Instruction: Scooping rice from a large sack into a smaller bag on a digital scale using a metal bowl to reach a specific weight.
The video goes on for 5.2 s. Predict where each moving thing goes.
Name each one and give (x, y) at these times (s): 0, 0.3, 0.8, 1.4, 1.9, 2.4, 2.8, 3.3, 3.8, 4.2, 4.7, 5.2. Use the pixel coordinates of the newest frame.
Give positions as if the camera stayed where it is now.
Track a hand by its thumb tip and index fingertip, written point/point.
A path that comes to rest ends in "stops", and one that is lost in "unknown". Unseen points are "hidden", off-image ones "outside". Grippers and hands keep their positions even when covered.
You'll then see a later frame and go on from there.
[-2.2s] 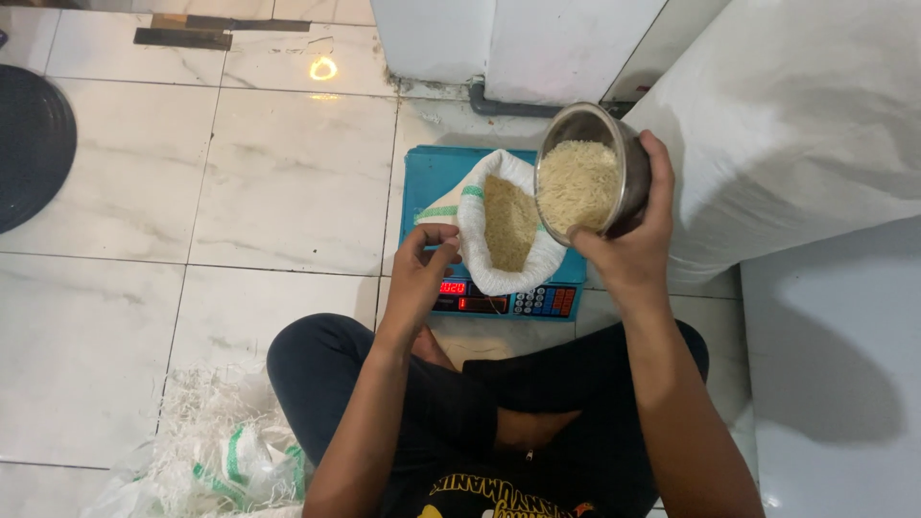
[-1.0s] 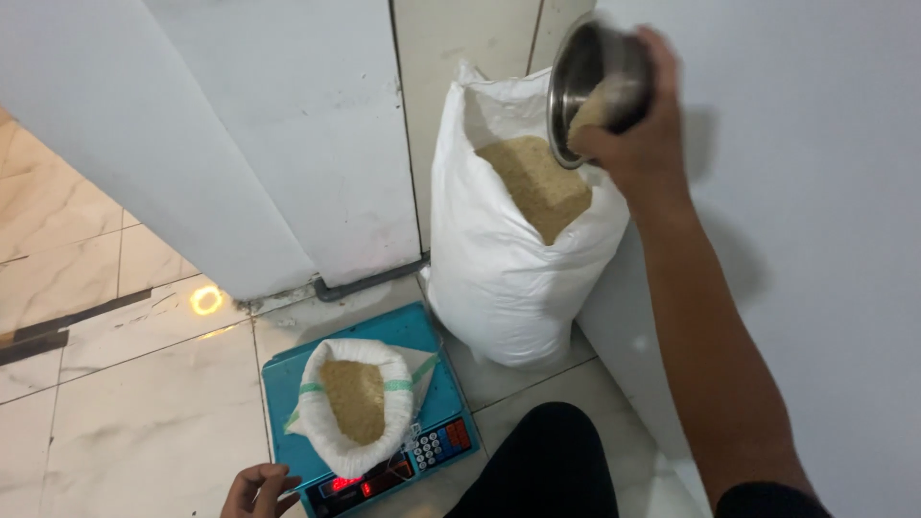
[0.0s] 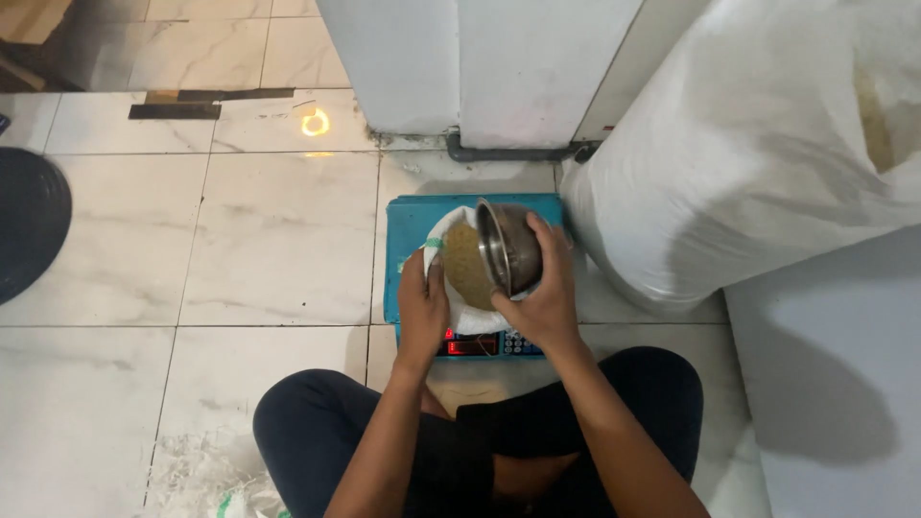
metal bowl: (509, 249) (495, 259) (492, 251) (543, 236) (550, 238) (533, 242) (527, 244) (526, 242) (520, 246) (523, 237) (523, 238) (518, 246)
left hand: (441, 259)/(441, 247) (450, 264)/(428, 252) (451, 250)/(433, 243) (441, 270)/(425, 257) (412, 299)/(414, 293) (414, 298)/(417, 291) (416, 297)/(419, 289) (427, 301)/(430, 294) stops
right hand: (500, 291)/(533, 211) (491, 304)/(493, 231) (482, 272)/(523, 225) (573, 232)/(595, 219) (555, 243)/(591, 195) (533, 252)/(568, 203) (525, 251)/(560, 203) (525, 250)/(563, 200) (504, 260)/(549, 203) (522, 244)/(564, 196) (511, 251)/(556, 193) (501, 265)/(542, 203)

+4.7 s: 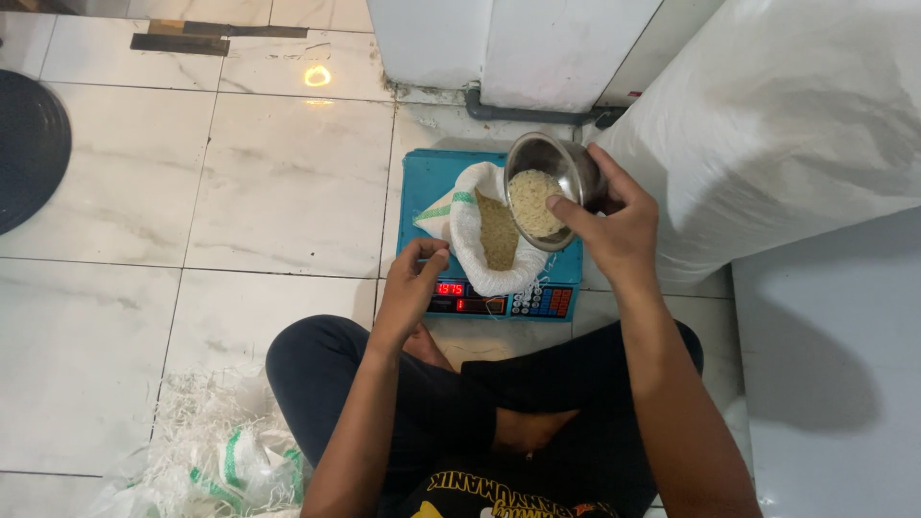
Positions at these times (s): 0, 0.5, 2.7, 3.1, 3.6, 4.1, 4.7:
metal bowl: (553, 189) (546, 197) hidden (626, 210) (675, 203) (626, 206) (580, 211)
small white rice bag with green stripes: (486, 230) (486, 230) (520, 242) (506, 237) (501, 228) stops
left hand: (445, 251)/(449, 244) (441, 250)/(446, 246) (546, 185)/(559, 179) (459, 236)/(444, 251) (452, 214)/(430, 209) (441, 236)/(432, 230) (421, 230)/(410, 228)
right hand: (540, 200)/(589, 145) (528, 215)/(573, 154) unknown

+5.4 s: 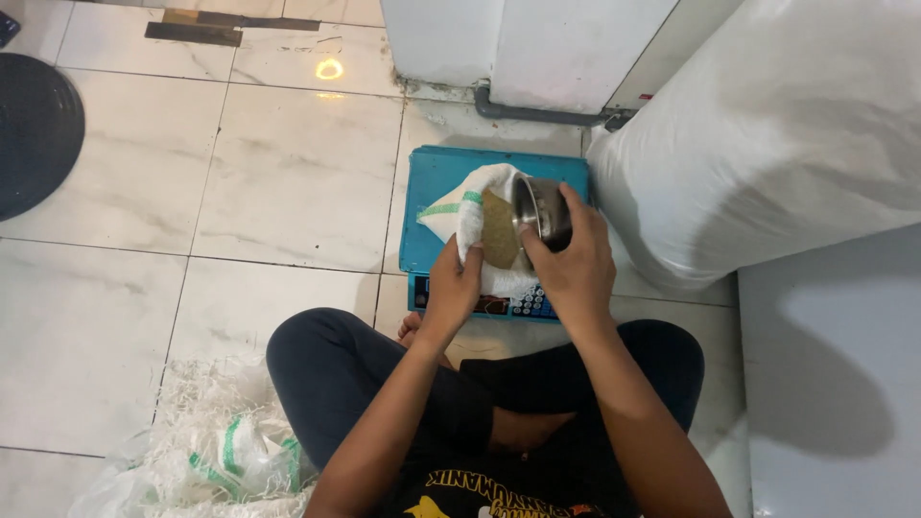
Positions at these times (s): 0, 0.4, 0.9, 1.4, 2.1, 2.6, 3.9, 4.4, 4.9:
metal bowl: (541, 216) (518, 220) (571, 203) (559, 207) (562, 206) (578, 200) (556, 209) (566, 204) (564, 205)
left hand: (480, 241)/(480, 228) (478, 243)/(479, 221) (444, 237)/(444, 237) (435, 247)/(438, 248) (438, 247)/(442, 246) (445, 248)/(448, 247) stops
right hand: (523, 225)/(562, 185) (499, 221)/(537, 182) (576, 202)/(616, 161) (554, 217)/(591, 162) (559, 215)/(593, 157) (590, 208)/(627, 157) (552, 221)/(587, 167) (571, 210)/(607, 161) (570, 210)/(606, 161)

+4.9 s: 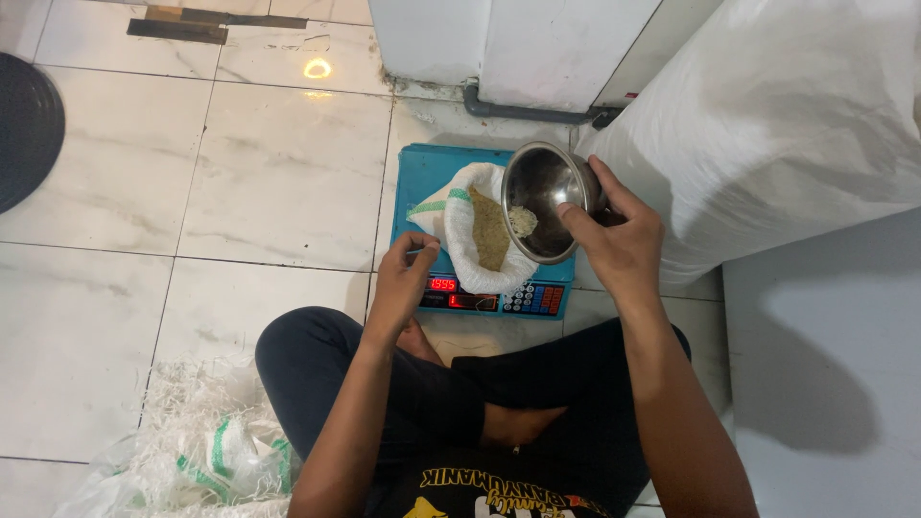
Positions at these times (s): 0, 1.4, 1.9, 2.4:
metal bowl: (551, 201) (562, 191) outside outside
left hand: (435, 245)/(440, 244) (438, 245)/(439, 242) (416, 248)/(424, 251) (436, 234)/(444, 228)
right hand: (557, 206)/(591, 158) (590, 188)/(615, 158) outside outside

